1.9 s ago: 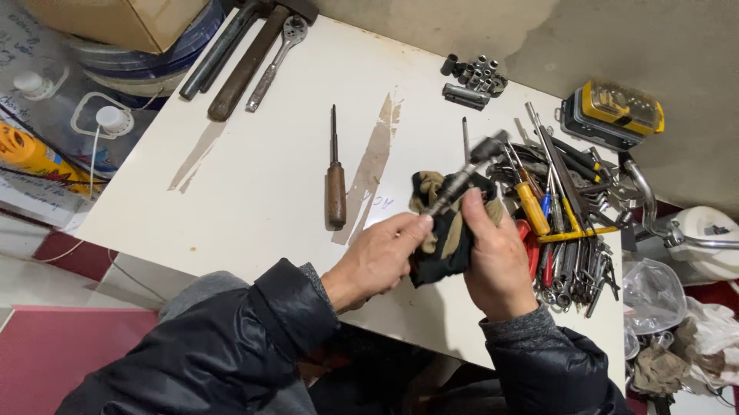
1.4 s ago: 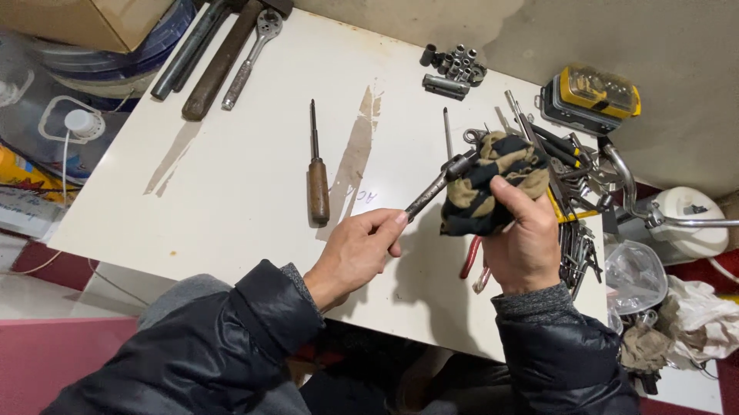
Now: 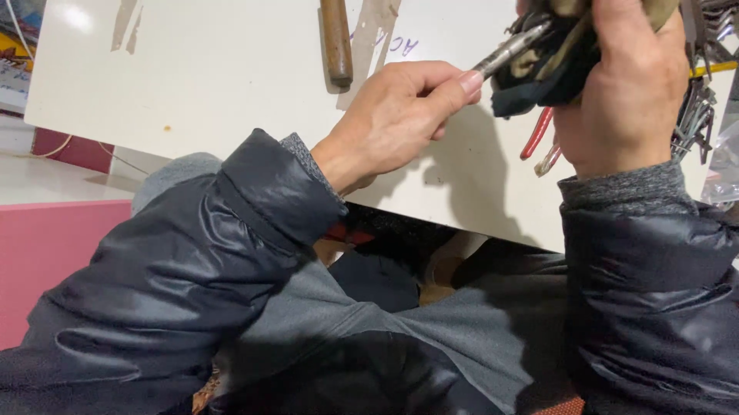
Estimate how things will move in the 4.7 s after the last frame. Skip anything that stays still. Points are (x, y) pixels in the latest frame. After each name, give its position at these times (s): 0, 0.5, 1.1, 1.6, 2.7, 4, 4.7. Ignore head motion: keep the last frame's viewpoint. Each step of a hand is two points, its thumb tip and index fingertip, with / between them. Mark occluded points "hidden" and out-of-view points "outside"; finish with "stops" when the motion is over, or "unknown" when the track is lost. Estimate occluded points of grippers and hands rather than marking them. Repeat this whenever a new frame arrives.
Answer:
metal breaker bar with swivel head: (483, 69) (437, 56) (420, 47) (470, 21) (493, 97) (468, 109) (475, 91)
black and tan striped cloth: (560, 52) (568, 31) (485, 59) outside (562, 15) (506, 55) (529, 55)
left hand: (474, 77)/(481, 108) (467, 62)/(432, 97) (478, 55)/(463, 66) (458, 26)/(475, 94) (487, 92)/(468, 136) (487, 104)/(467, 152) (480, 90)/(476, 128)
right hand: outside outside (465, 143)/outside outside (518, 25)/(559, 46) (519, 42)/(539, 8) (557, 17)/outside

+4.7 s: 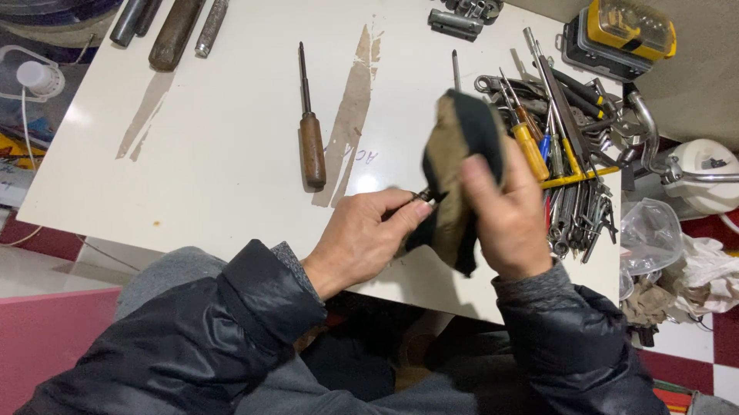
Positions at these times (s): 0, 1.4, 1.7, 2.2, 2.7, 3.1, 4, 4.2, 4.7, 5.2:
metal breaker bar with swivel head: (420, 198) (408, 216) (412, 212) (403, 227) (415, 213) (407, 225) (412, 231) (418, 216) (414, 194) (401, 196)
black and tan striped cloth: (455, 175) (433, 198) (444, 199) (424, 216) (460, 197) (424, 216) (428, 220) (461, 200) (483, 194) (458, 217)
left hand: (423, 198)/(424, 225) (416, 217)/(403, 228) (420, 215)/(412, 222) (407, 234)/(395, 232) (427, 219)/(418, 219) (409, 233)/(399, 226) (417, 236)/(410, 231) (428, 222)/(423, 222) (421, 193)/(421, 211) (400, 199)/(401, 205)
right hand: (469, 153)/(467, 127) (430, 171)/(443, 177) (442, 156)/(442, 168) (411, 197)/(438, 205) (466, 150)/(459, 154) (418, 200)/(438, 193) (421, 213)/(420, 184) (454, 159)/(458, 135) (505, 166)/(480, 172) (459, 166)/(458, 166)

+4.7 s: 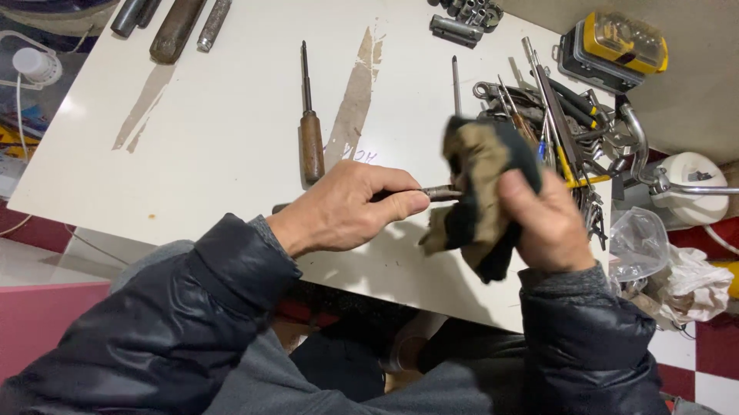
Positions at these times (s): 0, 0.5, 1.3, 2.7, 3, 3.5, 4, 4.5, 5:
metal breaker bar with swivel head: (416, 194) (402, 195) (396, 197) (391, 207) (397, 221) (392, 199) (383, 216) (390, 199) (393, 198)
black and tan striped cloth: (483, 196) (457, 218) (445, 239) (422, 232) (422, 249) (431, 220) (410, 244) (455, 208) (433, 234)
left hand: (423, 193)/(422, 211) (401, 198)/(401, 204) (401, 208)/(381, 193) (399, 215)/(378, 213) (402, 229)/(380, 219) (393, 210)/(377, 200) (389, 225)/(371, 213) (395, 208)/(383, 201) (401, 209)/(386, 202)
right hand: (505, 169)/(480, 174) (460, 168)/(458, 168) (446, 181)/(440, 197) (430, 215)/(429, 207) (424, 225)/(429, 227) (441, 204)/(431, 192) (414, 220)/(412, 218) (473, 174)/(463, 171) (449, 185)/(438, 194)

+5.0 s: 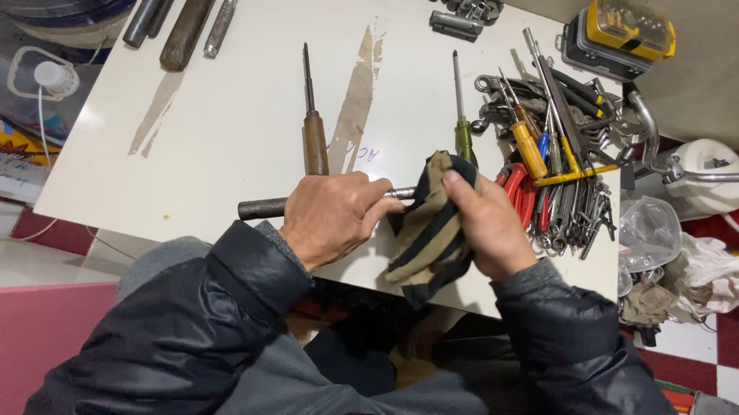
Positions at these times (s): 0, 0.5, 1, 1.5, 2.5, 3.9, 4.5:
metal breaker bar with swivel head: (393, 194) (378, 189) (379, 187) (383, 195) (381, 187) (367, 169) (385, 183)
black and tan striped cloth: (434, 228) (415, 187) (432, 213) (409, 214) (413, 214) (447, 185) (435, 218)
left hand: (400, 204)/(386, 198) (382, 197)/(374, 188) (387, 196)/(378, 183) (389, 202)/(380, 192) (384, 193)/(377, 184) (378, 174)/(367, 167) (387, 194)/(374, 181)
right hand: (448, 179)/(438, 189) (425, 186)/(428, 155) (445, 144)/(433, 164) (415, 180)/(410, 176) (410, 190)/(410, 164) (474, 151)/(470, 129) (455, 166)/(446, 160)

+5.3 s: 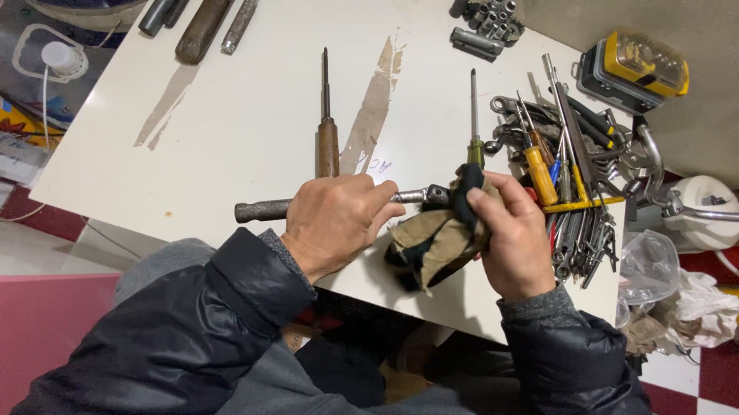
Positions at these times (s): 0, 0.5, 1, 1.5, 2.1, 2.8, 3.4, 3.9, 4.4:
metal breaker bar with swivel head: (400, 197) (399, 200) (405, 205) (405, 216) (406, 222) (394, 192) (383, 165) (390, 179) (405, 189)
black and tan striped cloth: (441, 236) (446, 235) (481, 216) (455, 242) (456, 254) (453, 229) (432, 223) (459, 223) (455, 193)
left hand: (403, 211)/(391, 194) (407, 212)/(396, 195) (404, 206)/(391, 223) (406, 225)/(389, 223) (409, 225)/(394, 233) (429, 206)/(415, 203) (406, 181)/(400, 190) (407, 178)/(378, 200) (408, 191)/(383, 218)
right hand: (473, 191)/(469, 176) (475, 185)/(473, 176) (534, 188)/(528, 168) (461, 194)/(463, 183) (459, 207)/(452, 196) (475, 194)/(486, 180) (468, 219)/(480, 191) (498, 214)/(468, 190) (454, 201)/(464, 168)

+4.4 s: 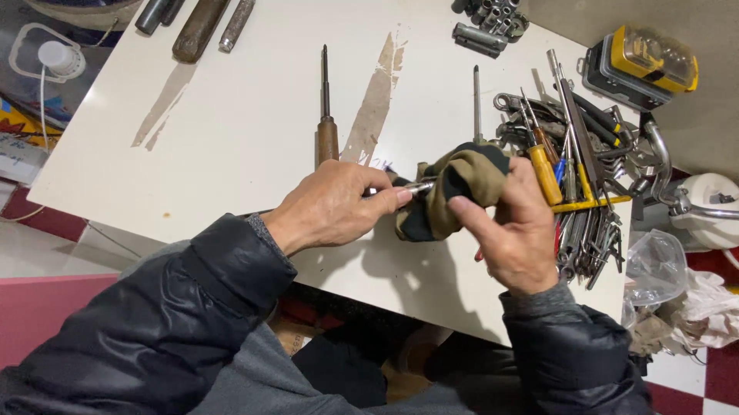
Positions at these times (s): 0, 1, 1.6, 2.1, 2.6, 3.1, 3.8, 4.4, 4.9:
metal breaker bar with swivel head: (404, 189) (415, 198) (413, 198) (370, 169) (395, 186) (378, 162) (409, 171) (399, 210) (419, 203)
black and tan striped cloth: (456, 194) (462, 219) (473, 203) (463, 182) (439, 218) (430, 202) (485, 196) (447, 243) (443, 230)
left hand: (407, 192)/(382, 219) (409, 199)/(402, 214) (415, 200)/(376, 226) (405, 171)/(382, 197) (437, 213)/(421, 204) (413, 177)/(403, 186) (412, 174)/(392, 204) (426, 214)/(404, 231) (419, 208)/(402, 235)
right hand: (455, 202)/(465, 168) (475, 189)/(463, 177) (454, 212)/(479, 161) (482, 188)/(481, 156) (426, 230)/(427, 189) (445, 216)/(440, 196) (531, 182)/(509, 150) (481, 176)/(459, 191) (450, 204)/(465, 185)

